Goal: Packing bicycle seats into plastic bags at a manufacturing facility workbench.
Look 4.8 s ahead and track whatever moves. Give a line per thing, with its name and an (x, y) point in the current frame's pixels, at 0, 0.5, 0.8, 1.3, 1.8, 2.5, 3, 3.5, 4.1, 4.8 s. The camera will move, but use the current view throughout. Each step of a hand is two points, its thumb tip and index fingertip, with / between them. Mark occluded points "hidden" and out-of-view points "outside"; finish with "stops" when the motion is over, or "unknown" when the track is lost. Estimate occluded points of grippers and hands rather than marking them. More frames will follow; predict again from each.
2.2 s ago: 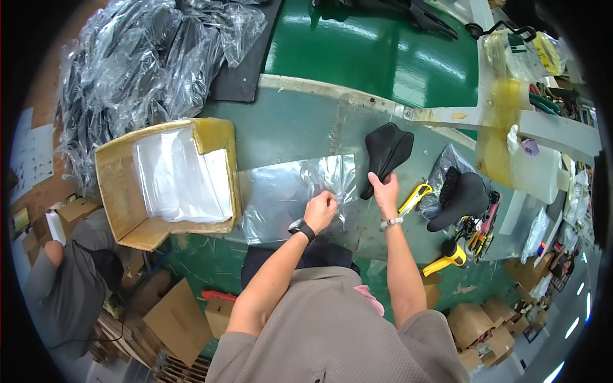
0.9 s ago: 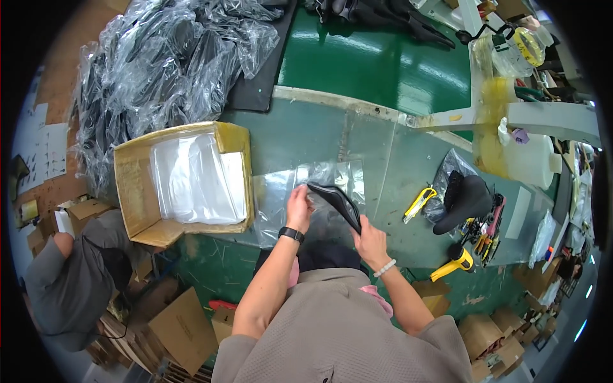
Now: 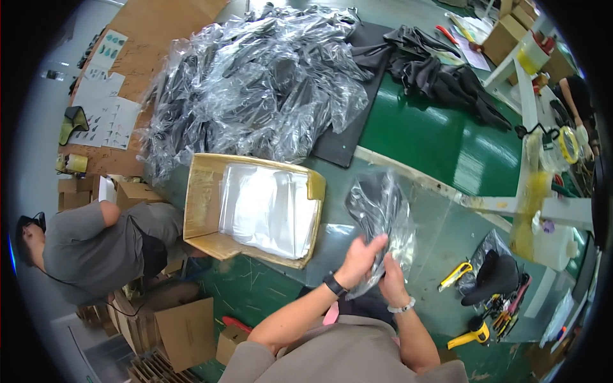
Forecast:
black bicycle saddle: hidden (409, 70) (409, 70) (422, 102) (421, 241) (432, 244) (437, 255) (393, 269) (425, 231) hidden
black bicycle saddle: hidden hidden hidden (420, 91) (426, 184) (426, 184) (426, 184) (426, 184) (426, 184) (431, 182)
clear plastic bag: (330, 251) (330, 251) (330, 251) (330, 251) (330, 251) (353, 253) (351, 254) (343, 255) (418, 245) hidden
left hand: (378, 233)/(378, 243) (321, 171)/(314, 162) (319, 176)/(318, 171) (321, 174)/(321, 169) (368, 242)/(364, 232) (384, 277)/(381, 269) (394, 266)/(390, 265) (375, 255)/(379, 257) (383, 314)/(387, 309) (341, 212)/(339, 199)
right hand: (392, 249)/(372, 251) (400, 142)/(409, 136) (396, 81)/(416, 70) (430, 123)/(433, 117) (451, 252)/(453, 238) (421, 269)/(422, 272) (423, 284)/(424, 288) (396, 297)/(407, 289) (425, 261)/(416, 269) (399, 171)/(408, 155)

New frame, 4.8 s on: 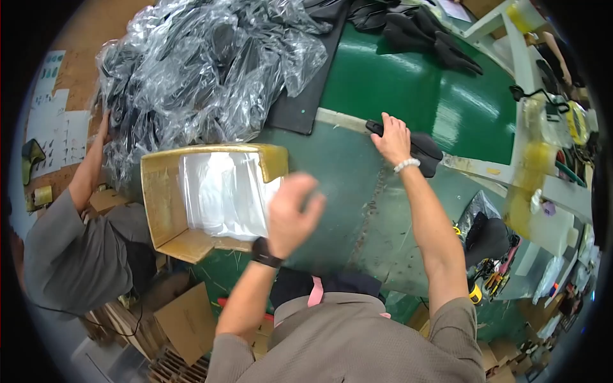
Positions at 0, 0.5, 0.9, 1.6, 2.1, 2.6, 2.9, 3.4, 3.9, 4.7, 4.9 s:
black bicycle saddle: (414, 146) (395, 169) (402, 187) (400, 189) (400, 189) (400, 189) (400, 189) (399, 181) (419, 224) (376, 237) (375, 232)
stack of clear plastic bags: (226, 194) (226, 194) (230, 200) (280, 282) (339, 252) (340, 240) (342, 227) (349, 225) stops
clear plastic bag: hidden hidden hidden hidden hidden hidden hidden (345, 219) (347, 221) (356, 232) (365, 229)
left hand: (311, 196)/(307, 182) (267, 202)/(248, 198) (247, 203)/(242, 202) (243, 300)/(246, 279) (283, 245)/(283, 242) (298, 242)/(287, 233) (328, 252)/(327, 236) (371, 252)/(366, 241) (379, 243)/(375, 242) (373, 263)/(374, 261) (373, 270)/(375, 266)
right hand: (376, 135)/(385, 117) (438, 184)/(432, 183) (400, 221)/(392, 223) (357, 248)/(315, 248) (367, 243)/(358, 245) (372, 230)/(365, 233) (378, 226)/(378, 230) (394, 210)/(404, 204) (415, 248)/(418, 238) (382, 270)/(386, 251) (387, 265)/(388, 254)

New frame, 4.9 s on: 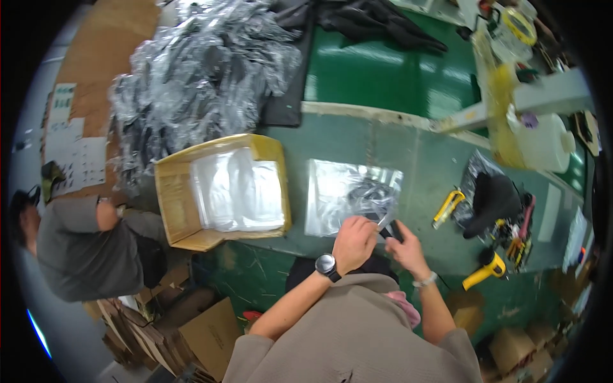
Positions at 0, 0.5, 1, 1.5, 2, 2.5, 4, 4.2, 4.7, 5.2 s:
black bicycle saddle: (372, 201) (331, 161) hidden hidden hidden hidden hidden hidden hidden hidden
clear plastic bag: (359, 196) (341, 171) hidden hidden hidden hidden hidden hidden hidden hidden
black bicycle saddle: hidden (407, 31) (407, 31) (404, 42) (411, 146) (416, 177) (419, 176) (424, 185) (361, 204) (346, 162)
clear plastic bag: hidden hidden hidden hidden (353, 199) (355, 202) (360, 204) (365, 203) (360, 202) (356, 184)
left hand: (374, 238)/(375, 233) (347, 185)/(346, 184) (255, 139)/(248, 131) (249, 143)/(250, 136) (391, 219)/(382, 212) (376, 219)/(377, 220) (335, 199)/(340, 198) (352, 196)/(354, 197) (395, 238)/(396, 233) (347, 206)/(350, 204)
right hand: (392, 236)/(392, 225) (356, 212)/(358, 192) (396, 113)/(402, 107) (423, 58)/(426, 47) (422, 188)/(430, 177) (414, 205)/(415, 201) (397, 208)/(406, 203) (404, 221)/(418, 212) (388, 230)/(394, 214) (363, 210)/(357, 209)

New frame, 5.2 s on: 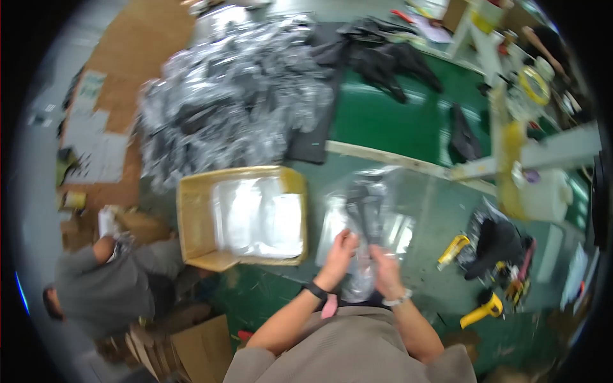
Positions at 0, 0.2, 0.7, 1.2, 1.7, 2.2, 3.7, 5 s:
black bicycle saddle: (367, 209) (312, 180) hidden hidden hidden hidden hidden hidden
clear plastic bag: (369, 225) (317, 193) hidden hidden hidden hidden hidden hidden
black bicycle saddle: (464, 136) (464, 136) (453, 123) (399, 152) (402, 198) (414, 212) (382, 249) hidden
clear plastic bag: hidden hidden hidden hidden (354, 240) (363, 241) (372, 248) hidden
left hand: (359, 245)/(361, 243) (308, 191)/(312, 187) (370, 247)/(368, 236) (387, 264)/(382, 257) (390, 264)/(385, 260) (378, 259)/(380, 259) (396, 287)/(402, 281) (275, 158)/(277, 158)
right hand: (373, 249)/(367, 248) (359, 244)/(352, 240) (443, 118)/(453, 124) (399, 177)/(408, 180) (390, 219)/(413, 209) (410, 246)/(413, 236) (386, 283)/(392, 273) (345, 122)/(351, 122)

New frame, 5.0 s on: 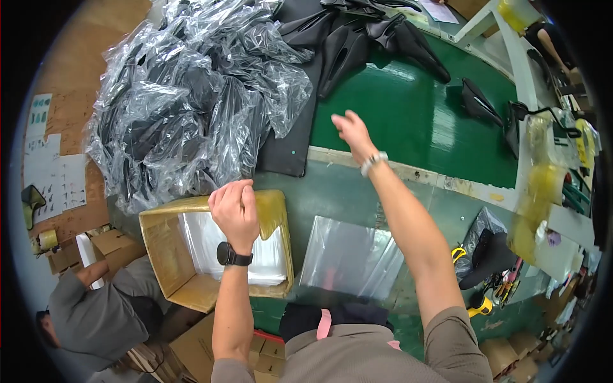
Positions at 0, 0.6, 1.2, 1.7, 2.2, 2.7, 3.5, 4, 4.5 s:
black bicycle saddle: (343, 53) (393, 172) (426, 240) (387, 283) (401, 246) (380, 278) (385, 241) (179, 140) hidden
clear plastic bag: hidden hidden (352, 254) (349, 252) (350, 261) (351, 258) (382, 260) (196, 152) hidden
black bicycle saddle: (479, 101) (479, 101) (479, 101) (479, 101) (479, 101) (479, 101) (479, 101) (479, 101) (437, 84)
left hand: (246, 190)/(248, 187) (250, 193)/(246, 185) (382, 277)/(376, 276) (362, 273)/(364, 274) (356, 272)/(355, 271) (349, 258)/(352, 260) (386, 348)/(386, 342) (184, 178)/(208, 156) (246, 205)/(250, 198)
right hand: (332, 120)/(339, 118) (395, 215)/(390, 213) (420, 262)/(414, 263) (389, 304)/(398, 294) (384, 275)/(394, 270) (387, 298)/(398, 289) (407, 266)/(394, 272) (372, 234)/(365, 227) (448, 114)/(464, 103)

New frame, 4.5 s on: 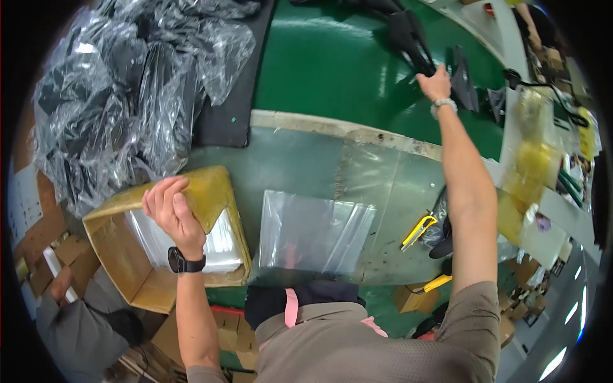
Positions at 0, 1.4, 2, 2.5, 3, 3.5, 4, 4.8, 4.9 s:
black bicycle saddle: (412, 40) (369, 268) (376, 258) (406, 242) (338, 260) (349, 264) (48, 135) hidden hidden
clear plastic bag: hidden (313, 225) (319, 235) (329, 241) (322, 243) (341, 236) (68, 133) hidden hidden
black bicycle saddle: (464, 81) (464, 81) (464, 81) (464, 81) (464, 81) (464, 81) (464, 81) (410, 61) (398, 78)
left hand: (180, 191)/(186, 180) (335, 240)/(336, 240) (330, 246)/(332, 246) (309, 240)/(310, 234) (342, 260)/(342, 256) (342, 311)/(344, 301) (80, 177)/(100, 140) (168, 185)/(173, 169) (169, 184)/(174, 169)
right hand: (420, 74)/(439, 65) (360, 273)/(370, 263) (357, 273)/(364, 268) (370, 251)/(374, 249) (347, 268)/(357, 258) (353, 253)/(339, 262) (349, 228)/(338, 217) (413, 39)/(401, 56) (404, 63)/(396, 84)

